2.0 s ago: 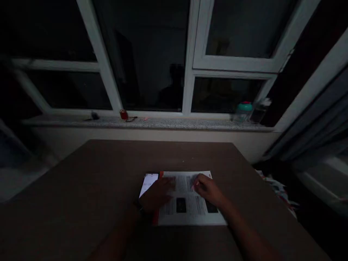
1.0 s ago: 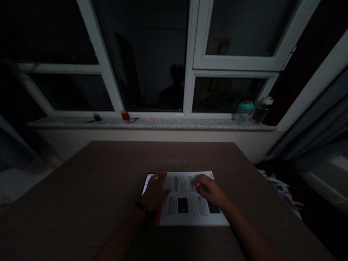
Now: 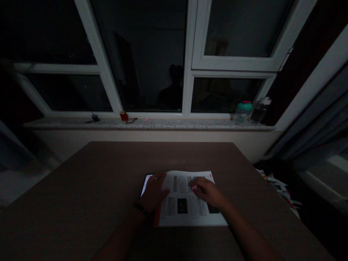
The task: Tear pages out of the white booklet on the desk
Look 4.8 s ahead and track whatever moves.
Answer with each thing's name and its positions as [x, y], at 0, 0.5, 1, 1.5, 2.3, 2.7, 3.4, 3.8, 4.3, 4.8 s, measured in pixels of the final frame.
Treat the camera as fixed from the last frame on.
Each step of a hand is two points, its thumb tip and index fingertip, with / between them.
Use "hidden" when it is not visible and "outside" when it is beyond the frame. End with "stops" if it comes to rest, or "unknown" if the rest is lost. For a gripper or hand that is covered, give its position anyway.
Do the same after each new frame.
white printed page with orange edge: [189, 199] [189, 198] [189, 199] [188, 199] [189, 199] [189, 200] [188, 199] [187, 198] [184, 200] [182, 202]
left hand: [166, 189]/[167, 175] [167, 185]/[168, 172] [167, 185]/[171, 175] [173, 199]/[180, 189] [182, 207]/[188, 191] [175, 194]/[180, 184] [175, 196]/[182, 185] [178, 197]/[183, 186] [179, 202]/[183, 186] [175, 195]/[180, 184]
right hand: [194, 190]/[191, 188] [195, 190]/[191, 187] [196, 189]/[191, 187] [195, 189]/[191, 187] [191, 195]/[186, 193] [193, 194]/[190, 194] [195, 195]/[193, 196] [191, 189]/[187, 181] [184, 189]/[179, 179] [181, 192]/[179, 177]

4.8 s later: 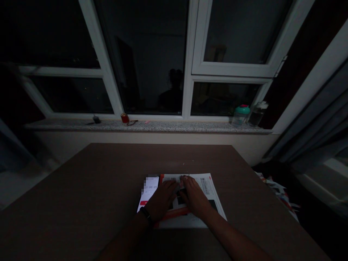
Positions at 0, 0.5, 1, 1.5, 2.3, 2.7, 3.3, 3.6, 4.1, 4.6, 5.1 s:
white printed page with orange edge: [183, 202] [182, 202] [182, 203] [183, 204] [185, 206] [185, 206] [194, 211] stops
left hand: [176, 195]/[181, 185] [171, 195]/[178, 185] [170, 196]/[178, 186] [168, 196]/[177, 185] [168, 196]/[177, 185] [168, 196]/[176, 185] [168, 196]/[177, 185] [177, 195]/[182, 186] [190, 201]/[191, 184] [189, 201]/[191, 184] [188, 198]/[191, 184]
right hand: [182, 193]/[180, 178] [182, 194]/[179, 179] [185, 198]/[182, 181] [188, 199]/[184, 182] [192, 203]/[187, 184] [193, 203]/[188, 184] [202, 207]/[198, 186] [202, 207]/[199, 185] [202, 205]/[199, 181] [190, 185]/[188, 171] [191, 187]/[191, 174]

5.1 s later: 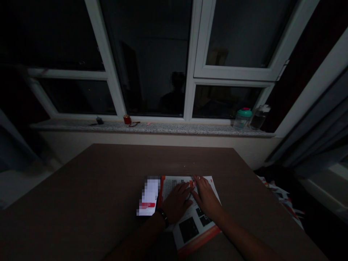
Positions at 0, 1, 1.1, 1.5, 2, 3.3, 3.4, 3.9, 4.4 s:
white printed page with orange edge: [197, 215] [205, 218] [205, 218] [208, 219] [213, 221] [211, 219] [211, 220] stops
left hand: [191, 202]/[194, 188] [188, 202]/[194, 190] [188, 201]/[194, 190] [187, 201]/[193, 189] [188, 201]/[194, 190] [206, 208]/[204, 188] [205, 207]/[204, 189] [202, 201]/[203, 191] [200, 200]/[203, 190]
right hand: [194, 191]/[193, 177] [204, 198]/[202, 182] [205, 199]/[203, 183] [207, 201]/[204, 183] [212, 204]/[209, 185] [200, 183]/[199, 172] [201, 184]/[199, 173] [202, 187]/[200, 175] [204, 188]/[203, 177]

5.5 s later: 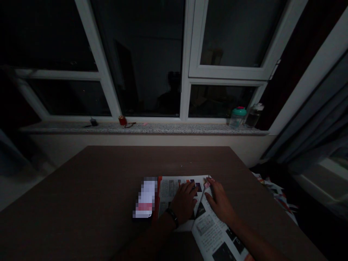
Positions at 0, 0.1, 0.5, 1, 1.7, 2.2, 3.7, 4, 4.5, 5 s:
white printed page with orange edge: [216, 224] [218, 225] [225, 227] [238, 232] [243, 233] [243, 231] [270, 240] [275, 237] [265, 232] [245, 218]
left hand: [196, 200]/[200, 189] [196, 200]/[200, 189] [196, 200]/[200, 189] [195, 200]/[200, 189] [218, 215]/[214, 195] [218, 216]/[214, 193] [213, 213]/[213, 194] [213, 213]/[213, 194] [213, 213]/[213, 194] [210, 201]/[209, 205]
right hand: [208, 193]/[207, 179] [210, 194]/[209, 180] [216, 199]/[214, 182] [224, 205]/[220, 187] [222, 201]/[216, 185] [212, 186]/[210, 175] [234, 201]/[228, 187] [237, 202]/[230, 189] [230, 195]/[229, 195] [215, 180]/[214, 181]

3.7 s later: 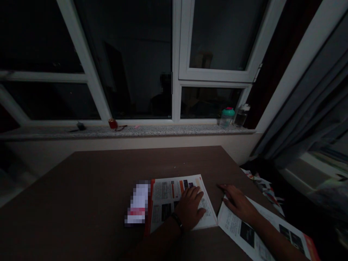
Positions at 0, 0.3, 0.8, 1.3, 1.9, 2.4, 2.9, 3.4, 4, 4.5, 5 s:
white printed page with orange edge: [258, 233] [262, 230] [254, 226] [234, 214] [214, 203] [200, 194] [192, 189] [186, 190] [179, 194] [180, 201] [180, 204]
left hand: [205, 212]/[205, 194] [205, 212]/[205, 193] [205, 212]/[205, 194] [202, 201]/[202, 204] [182, 202]/[180, 205] [173, 206]/[177, 196] [168, 209]/[171, 194] [161, 210]/[166, 189] [158, 208]/[164, 195] [160, 206]/[164, 196] [161, 201]/[164, 198]
right hand: [225, 199]/[220, 185] [228, 200]/[221, 187] [221, 194]/[220, 194] [207, 179]/[206, 181] [189, 188]/[187, 184] [179, 196]/[172, 183] [188, 194]/[181, 184] [190, 190]/[184, 183] [187, 200]/[181, 191] [195, 197]/[188, 187] [193, 197]/[189, 191]

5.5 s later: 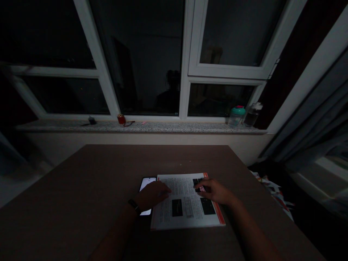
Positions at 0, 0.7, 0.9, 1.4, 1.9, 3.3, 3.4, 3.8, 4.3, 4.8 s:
white printed page with orange edge: [186, 201] [186, 201] [187, 200] [184, 189] [181, 188] [183, 197] [183, 197] [186, 203] [187, 212] [189, 212]
left hand: [168, 195]/[170, 193] [168, 195]/[170, 192] [168, 195]/[170, 192] [167, 199]/[173, 189] [171, 198]/[176, 190] [177, 205]/[182, 195] [177, 205]/[182, 194] [180, 207]/[184, 197] [177, 203]/[182, 192] [177, 205]/[182, 192]
right hand: [200, 193]/[196, 189] [200, 193]/[196, 189] [199, 192]/[194, 188] [197, 189]/[193, 184] [197, 187]/[192, 180] [196, 189]/[191, 183] [196, 189]/[191, 184] [196, 188]/[191, 181] [196, 187]/[192, 186] [198, 187]/[193, 178]

